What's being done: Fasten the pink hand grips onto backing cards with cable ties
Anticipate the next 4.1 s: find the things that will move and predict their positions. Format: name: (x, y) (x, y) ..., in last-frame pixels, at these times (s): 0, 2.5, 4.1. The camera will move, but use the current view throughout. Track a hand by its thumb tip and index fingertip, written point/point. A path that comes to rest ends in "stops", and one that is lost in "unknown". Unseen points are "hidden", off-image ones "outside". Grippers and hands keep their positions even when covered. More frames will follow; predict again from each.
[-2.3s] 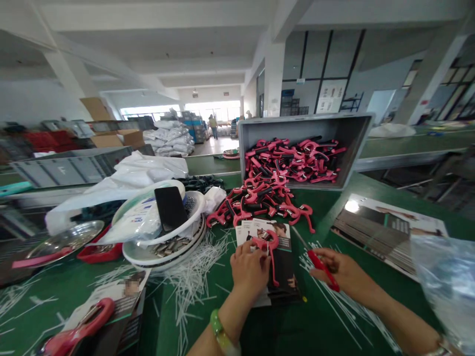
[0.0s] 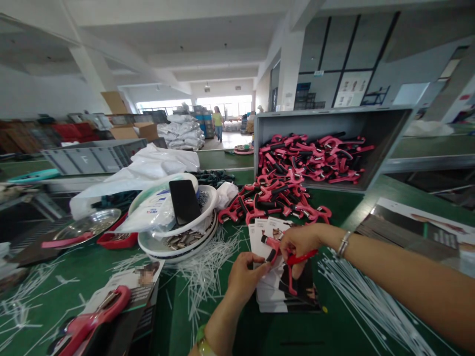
red scissors: (300, 258) (386, 259) (386, 259)
pink hand grip: (281, 255) (96, 301) (96, 301)
printed backing card: (281, 262) (122, 292) (122, 292)
left hand: (267, 264)/(262, 262) (226, 287)/(220, 270) (279, 265)/(268, 244)
right hand: (296, 279)/(291, 266) (336, 261)/(334, 263) (318, 253)/(311, 252)

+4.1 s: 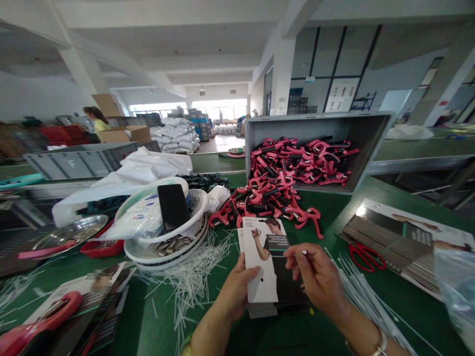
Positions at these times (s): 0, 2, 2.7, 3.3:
printed backing card: (269, 260) (252, 260) (233, 254) (230, 258)
white cable tie: (297, 254) hidden (246, 246) (243, 249)
left hand: (264, 268)/(256, 247) (243, 267)/(252, 264) (231, 265)/(233, 251) (232, 263)/(234, 252)
right hand: (299, 255)/(294, 254) (260, 254)/(254, 257) (257, 254)/(246, 250) (254, 260)/(246, 263)

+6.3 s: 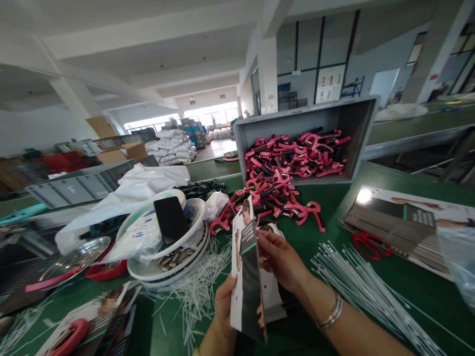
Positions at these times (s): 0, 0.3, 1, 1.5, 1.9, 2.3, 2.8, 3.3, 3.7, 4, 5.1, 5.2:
printed backing card: (248, 269) (244, 271) (239, 269) (225, 268) (227, 268) (260, 264) (264, 258) (267, 259) (270, 268) stops
white cable tie: (257, 235) (254, 232) (242, 247) (234, 257) (235, 257) (256, 241) (280, 222) (252, 252) (265, 254) (265, 255) hidden hidden
white cable tie: hidden hidden hidden hidden hidden hidden hidden hidden hidden (335, 249) (282, 263) (282, 262)
left hand: (238, 277)/(245, 273) (237, 276)/(245, 270) (235, 273)/(237, 261) (230, 268)/(232, 262) (232, 269)/(233, 262) (245, 275)/(250, 262) (250, 271)/(251, 257) (254, 270)/(254, 258) (258, 268)/(249, 249) (257, 276)/(243, 258) (251, 272)/(248, 262) (251, 273)/(248, 262)
right hand: (259, 236)/(257, 237) (256, 228)/(254, 234) (255, 256)/(253, 262) (248, 267)/(238, 262) (246, 262)/(239, 260) (256, 247)/(253, 243) (279, 232)/(277, 223) (258, 263)/(255, 262) (339, 252)/(344, 259) (336, 248)/(339, 254) (277, 267)/(276, 274) (277, 267)/(276, 275)

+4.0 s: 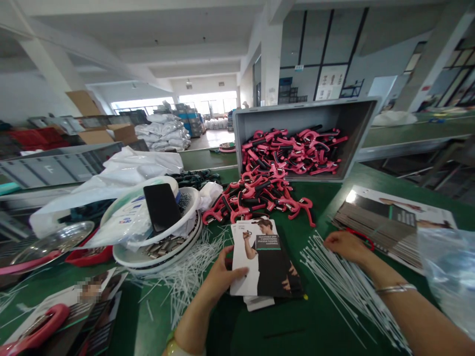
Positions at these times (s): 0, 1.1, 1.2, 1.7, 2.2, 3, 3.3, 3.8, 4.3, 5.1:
printed backing card: (262, 258) (261, 259) (261, 259) (262, 259) (265, 260) (271, 234) (272, 232) (272, 240) (269, 242) (258, 251)
white cable tie: (324, 243) (275, 254) (276, 253) (273, 256) (251, 266) (262, 237) (267, 239) (272, 240) (268, 241) (241, 256)
left hand: (248, 266)/(235, 248) (243, 262)/(240, 252) (243, 262)/(240, 252) (250, 264)/(253, 261) (252, 269)/(251, 269) (260, 232)/(261, 235) (267, 234)/(267, 240) (265, 241)/(264, 246) (257, 233)/(258, 239) (241, 255)/(245, 255)
right hand: (324, 242)/(326, 248) (271, 257)/(268, 264) (270, 257)/(268, 266) (269, 260)/(267, 265) (275, 288)/(270, 273) (283, 247)/(277, 234) (285, 248)/(281, 236) (284, 257)/(278, 245) (281, 259)/(274, 247) (258, 275)/(250, 268)

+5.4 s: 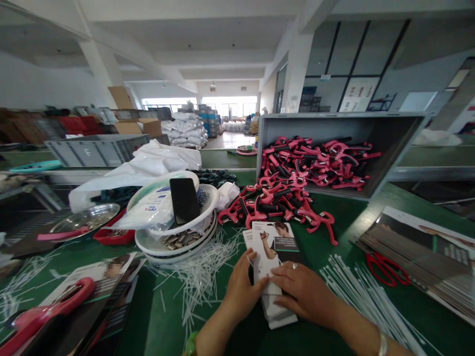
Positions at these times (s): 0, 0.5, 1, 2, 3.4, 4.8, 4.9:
pink hand grip: hidden (309, 215) (293, 226) (279, 258) (281, 258) (278, 257) (276, 257)
left hand: (262, 274)/(259, 255) (264, 278)/(260, 251) (268, 282)/(262, 253) (273, 237)/(268, 230) (275, 248)/(284, 244) (274, 247)/(276, 245) (274, 253)/(273, 243)
right hand: (278, 286)/(273, 275) (311, 212)/(304, 211) (290, 215)/(286, 217) (285, 262)/(280, 263) (278, 249)/(281, 256) (272, 250)/(267, 246) (274, 246)/(270, 246)

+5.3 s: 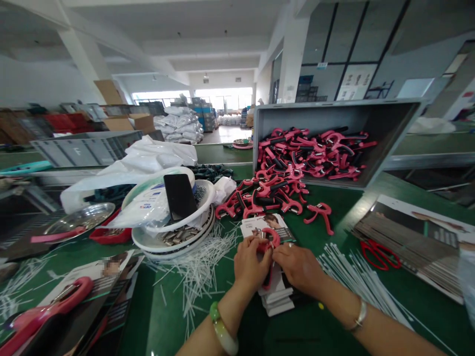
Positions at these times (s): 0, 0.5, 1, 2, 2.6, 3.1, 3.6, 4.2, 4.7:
white cable tie: hidden hidden (261, 273) (267, 264) stops
left hand: (270, 249)/(269, 243) (274, 246)/(271, 244) (257, 268)/(250, 265) (260, 269)/(265, 267) (259, 267)/(265, 264) (259, 266)/(264, 264) (259, 267)/(267, 264) (269, 271)/(274, 269) (272, 272)/(273, 275)
right hand: (282, 261)/(274, 262) (282, 262)/(279, 269) (297, 280)/(292, 280) (276, 262)/(270, 255) (277, 265)/(271, 258) (277, 265)/(272, 257) (274, 267)/(268, 257) (272, 271)/(268, 266) (274, 272)/(269, 271)

